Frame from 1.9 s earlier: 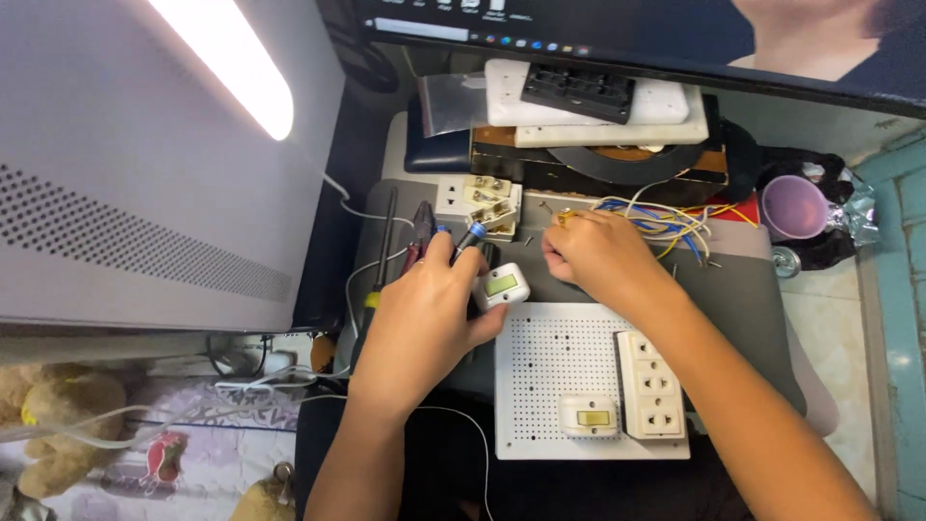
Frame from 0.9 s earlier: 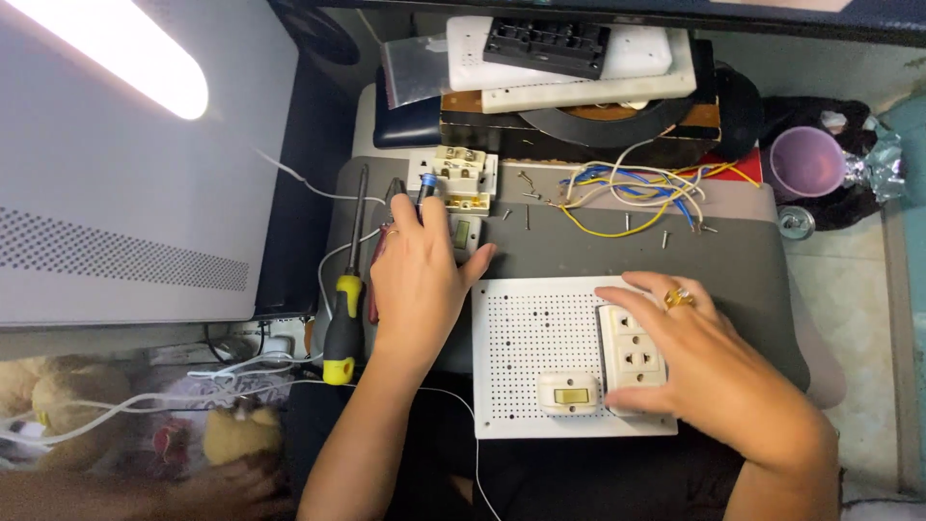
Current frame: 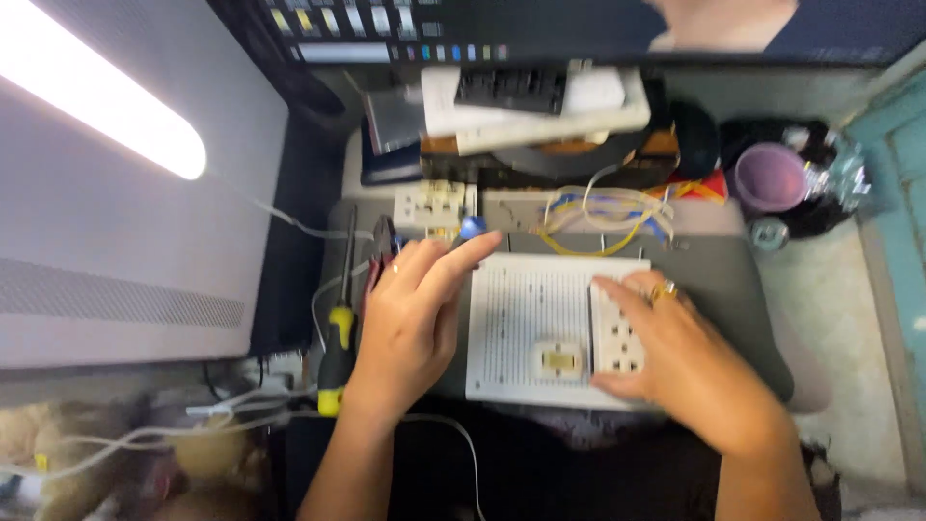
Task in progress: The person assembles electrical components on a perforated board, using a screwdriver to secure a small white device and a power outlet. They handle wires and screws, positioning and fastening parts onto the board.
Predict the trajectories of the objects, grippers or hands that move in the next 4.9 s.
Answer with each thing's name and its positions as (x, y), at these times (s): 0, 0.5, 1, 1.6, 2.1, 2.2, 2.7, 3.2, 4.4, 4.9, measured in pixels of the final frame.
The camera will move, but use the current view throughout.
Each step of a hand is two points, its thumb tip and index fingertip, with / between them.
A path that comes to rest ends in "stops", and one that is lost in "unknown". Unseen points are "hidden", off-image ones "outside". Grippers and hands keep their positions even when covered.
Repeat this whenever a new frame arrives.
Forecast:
small screwdriver with blue cap: (464, 239) (559, 320) (554, 321) hidden hidden hidden hidden hidden hidden hidden
left hand: (453, 269)/(489, 237) (557, 332)/(562, 293) (561, 336)/(558, 292) (575, 349)/(608, 327) (577, 357)/(612, 339) (582, 357)/(618, 344) (575, 353)/(615, 342) (582, 348)/(606, 336) (575, 349)/(614, 330) (588, 354)/(622, 343)
right hand: (598, 389)/(601, 280) (577, 404)/(561, 312) (568, 394)/(573, 346) (567, 394)/(563, 333) (563, 395)/(563, 343) (562, 394)/(559, 354) (565, 392)/(567, 343) (567, 394)/(571, 338) (567, 395)/(551, 322) (563, 388)/(561, 337)

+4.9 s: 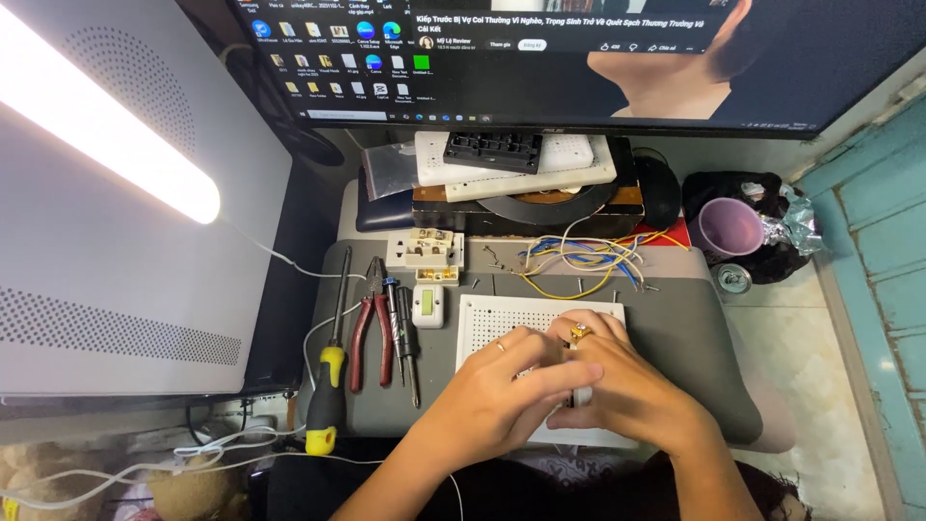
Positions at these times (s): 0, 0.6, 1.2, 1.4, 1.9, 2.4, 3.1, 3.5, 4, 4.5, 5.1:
left hand: (564, 383)/(593, 372) (564, 381)/(585, 367) (554, 377)/(587, 358) (563, 381)/(584, 367) (568, 380)/(597, 372) (551, 367)/(588, 363) (552, 362)/(583, 357) (546, 367)/(575, 344) (561, 378)/(578, 361) (564, 380)/(578, 359) (548, 374)/(576, 343)
right hand: (545, 421)/(543, 371) (546, 420)/(552, 375) (548, 429)/(542, 376) (548, 427)/(553, 376) (544, 412)/(536, 379) (544, 378)/(527, 372) (555, 368)/(548, 383) (551, 390)/(535, 351) (555, 369)/(543, 383) (547, 390)/(537, 367) (543, 390)/(533, 361)

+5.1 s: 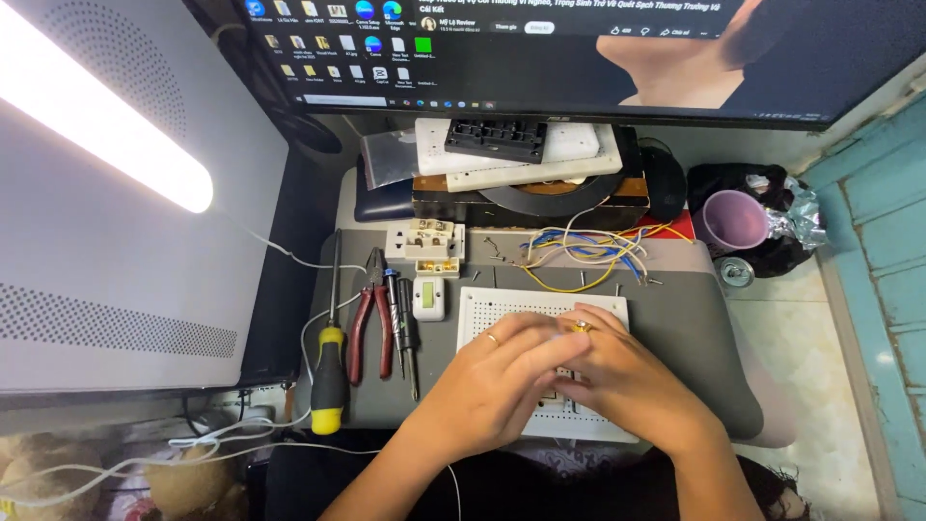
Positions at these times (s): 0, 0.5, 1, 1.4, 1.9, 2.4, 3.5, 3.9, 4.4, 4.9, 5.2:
white perforated board with power outlet: (543, 362) (543, 362) (543, 362) (541, 360) (520, 362) (520, 362) (541, 356) stops
small screwdriver with blue cap: hidden hidden hidden (490, 336) (398, 314) (391, 314) hidden hidden hidden hidden hidden
left hand: (553, 372)/(582, 341) (548, 373)/(578, 339) (555, 375)/(568, 332) (504, 340)/(494, 310) (428, 313)/(376, 279) (430, 311)/(387, 270) (549, 407)/(601, 410) (553, 389)/(599, 395) (568, 390)/(605, 402) (564, 399)/(614, 412) (559, 376)/(600, 393)
right hand: (546, 386)/(536, 356) (548, 380)/(539, 374) (556, 390)/(548, 366) (549, 388)/(547, 375) (504, 284)/(516, 282) (513, 279)/(517, 273) (551, 384)/(547, 373) (557, 373)/(548, 382) (560, 380)/(563, 392) (555, 380)/(546, 381) (553, 379)/(545, 379)

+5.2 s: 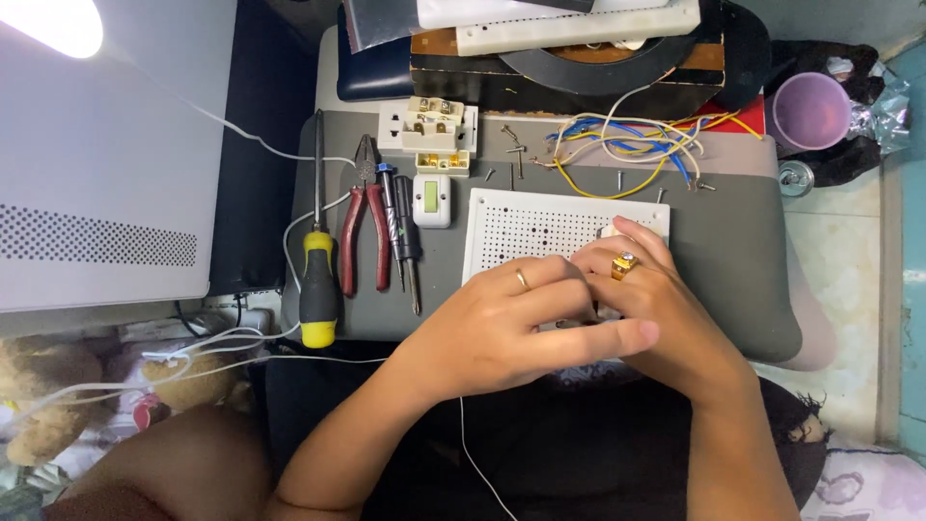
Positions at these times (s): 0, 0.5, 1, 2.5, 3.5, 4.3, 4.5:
left hand: (592, 300)/(648, 326) (592, 306)/(649, 326) (597, 327)/(650, 318) (596, 321)/(658, 349) (592, 322)/(652, 346) (597, 319)/(657, 330) (606, 316)/(658, 331)
right hand: (577, 299)/(567, 298) (574, 304)/(570, 307) (578, 300)/(566, 301) (574, 315)/(572, 308) (571, 304)/(582, 326) (581, 304)/(570, 298) (580, 297)/(575, 312)

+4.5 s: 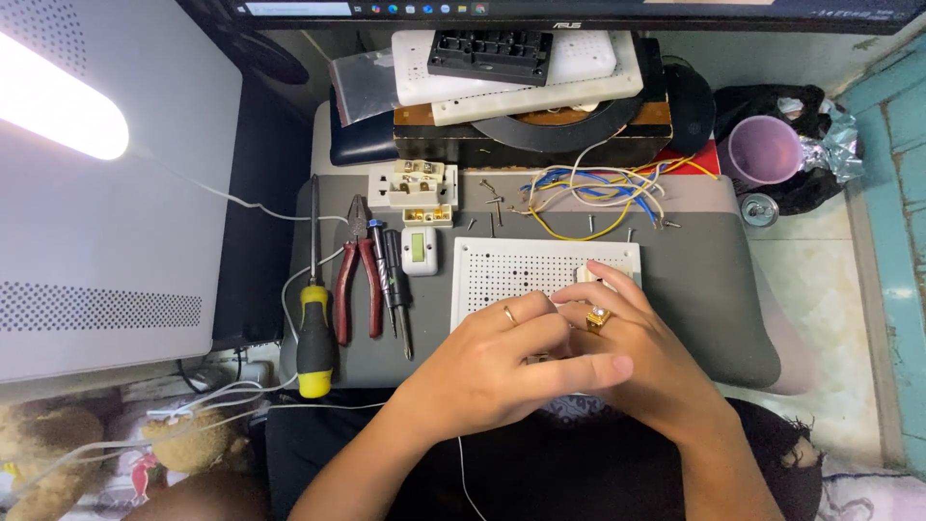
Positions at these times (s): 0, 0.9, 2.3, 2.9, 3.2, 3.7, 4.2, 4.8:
small screwdriver with blue cap: hidden hidden hidden (496, 300) (531, 296) (440, 211) (473, 247) (435, 216)
white switch with yellow rocker: hidden hidden hidden hidden hidden (542, 346) (539, 341) (490, 246)
left hand: (577, 353)/(622, 364) (575, 356)/(602, 359) (571, 371)/(610, 357) (503, 328)/(560, 340) (559, 344)/(554, 324) (469, 233)/(463, 231) (517, 300)/(513, 274) (488, 270)/(467, 226)
right hand: (558, 335)/(555, 349) (546, 361)/(545, 349) (538, 373)/(528, 332) (557, 344)/(559, 338) (568, 325)/(581, 324) (529, 367)/(534, 309) (537, 357)/(533, 320) (554, 320)/(576, 271)

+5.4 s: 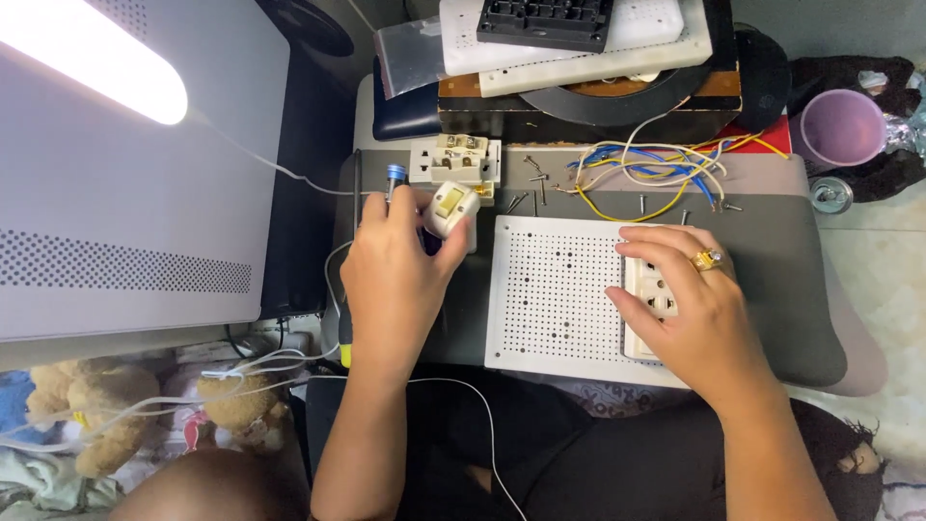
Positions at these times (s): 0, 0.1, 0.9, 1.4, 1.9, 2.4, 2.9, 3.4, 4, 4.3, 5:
white perforated board with power outlet: (590, 300) (590, 298) (592, 299) (600, 320) (608, 331) (588, 305) (589, 276) stops
small screwdriver with blue cap: (395, 188) (399, 189) (400, 182) (415, 191) (423, 187) (446, 192) (536, 293) (566, 302) (589, 309) (602, 313) hidden
white switch with yellow rocker: (450, 205) (451, 208) (455, 205) (459, 210) (470, 212) stops
left hand: (463, 221)/(427, 212) (465, 226)/(424, 220) (467, 215)/(423, 208) (468, 228)/(448, 221) (474, 226)/(455, 219) (451, 233)/(484, 220) (551, 308)/(557, 256) (577, 317)/(587, 271) (592, 321)/(628, 308) (591, 332)/(612, 321) (596, 336)/(582, 324)
right hand: (611, 285)/(624, 248) (611, 286)/(625, 249) (638, 291)/(623, 273) (737, 345)/(635, 309) (654, 429)/(638, 370) (588, 401)/(590, 345) (572, 361)/(581, 308) (567, 357)/(582, 304) (565, 360)/(595, 327) (566, 355)/(594, 323) (570, 357)/(574, 305)

